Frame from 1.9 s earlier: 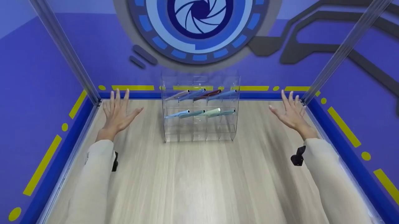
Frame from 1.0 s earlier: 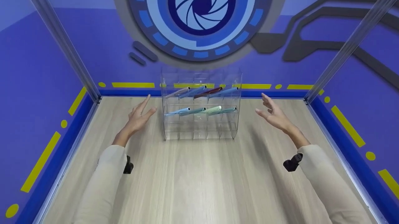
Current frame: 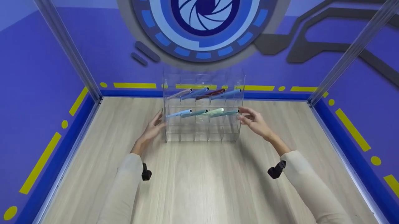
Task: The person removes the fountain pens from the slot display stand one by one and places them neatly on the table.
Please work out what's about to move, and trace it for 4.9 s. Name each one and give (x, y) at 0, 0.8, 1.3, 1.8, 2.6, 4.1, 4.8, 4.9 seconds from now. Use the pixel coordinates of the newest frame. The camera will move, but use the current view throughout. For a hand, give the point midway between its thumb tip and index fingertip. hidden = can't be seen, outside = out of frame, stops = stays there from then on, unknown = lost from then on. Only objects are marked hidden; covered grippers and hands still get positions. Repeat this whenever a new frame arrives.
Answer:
teal fountain pen: (227, 113) (227, 113) (229, 112) (235, 110) (247, 115) (251, 145) (246, 156) (245, 156)
right hand: (241, 115) (230, 115) (234, 113) (240, 109) (251, 111) (253, 138) (247, 149) (245, 149)

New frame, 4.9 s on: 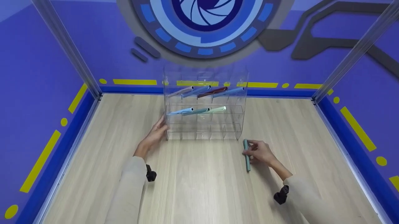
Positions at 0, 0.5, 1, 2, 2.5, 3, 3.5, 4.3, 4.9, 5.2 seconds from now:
pale green fountain pen: (214, 110) (214, 110) (214, 110) (214, 110) (213, 111) (216, 111) (222, 110) (241, 119) (257, 129) (257, 134)
right hand: (247, 148) (246, 147) (247, 143) (225, 110) (217, 112) (219, 112) (228, 110) (248, 114) (264, 122) (265, 127)

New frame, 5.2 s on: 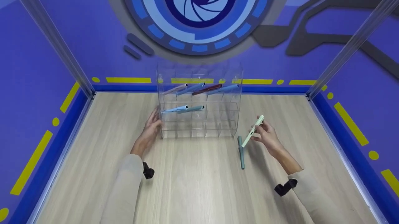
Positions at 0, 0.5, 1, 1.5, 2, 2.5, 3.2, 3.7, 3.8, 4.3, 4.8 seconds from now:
pale green fountain pen: (252, 131) (253, 139) (253, 148) (250, 151) (248, 151) (247, 153) (243, 147) stops
right hand: (260, 123) (257, 131) (254, 140) (251, 145) (249, 146) (250, 146) (245, 136) (223, 123) (220, 120) (207, 111) (197, 110)

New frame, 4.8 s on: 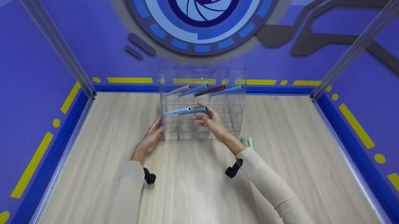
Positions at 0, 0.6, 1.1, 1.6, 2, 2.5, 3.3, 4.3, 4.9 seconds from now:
teal fountain pen: (194, 111) (196, 111) (204, 110) (213, 113) (224, 118) (237, 124) (246, 133) (263, 143) (266, 154)
right hand: (200, 112) (201, 113) (210, 112) (219, 111) (227, 113) (239, 116) (248, 125) (263, 135) (264, 145)

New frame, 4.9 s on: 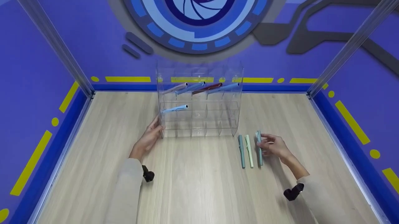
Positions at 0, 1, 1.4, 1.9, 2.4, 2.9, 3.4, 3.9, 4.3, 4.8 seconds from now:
light blue fountain pen: (175, 109) (175, 109) (175, 109) (175, 109) (175, 109) (175, 109) (175, 109) (176, 109) (178, 108) (191, 106)
left hand: (165, 122) (165, 122) (165, 122) (165, 123) (165, 124) (165, 123) (164, 120) (163, 108) stops
right hand: (261, 142) (257, 144) (260, 139) (237, 131) (216, 122) (197, 110) (186, 109) (182, 111) (184, 110) (199, 106)

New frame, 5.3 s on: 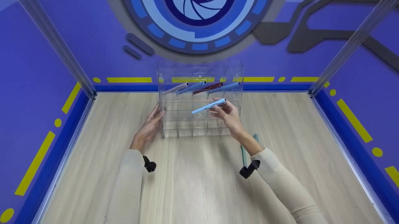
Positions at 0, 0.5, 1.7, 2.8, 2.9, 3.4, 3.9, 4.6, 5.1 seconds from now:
light blue fountain pen: (209, 106) (229, 109) (262, 131) (269, 147) (268, 149) (264, 150) stops
right hand: (217, 106) (237, 107) (263, 125) (270, 141) (268, 143) (265, 144) (264, 144) (268, 139) (250, 130)

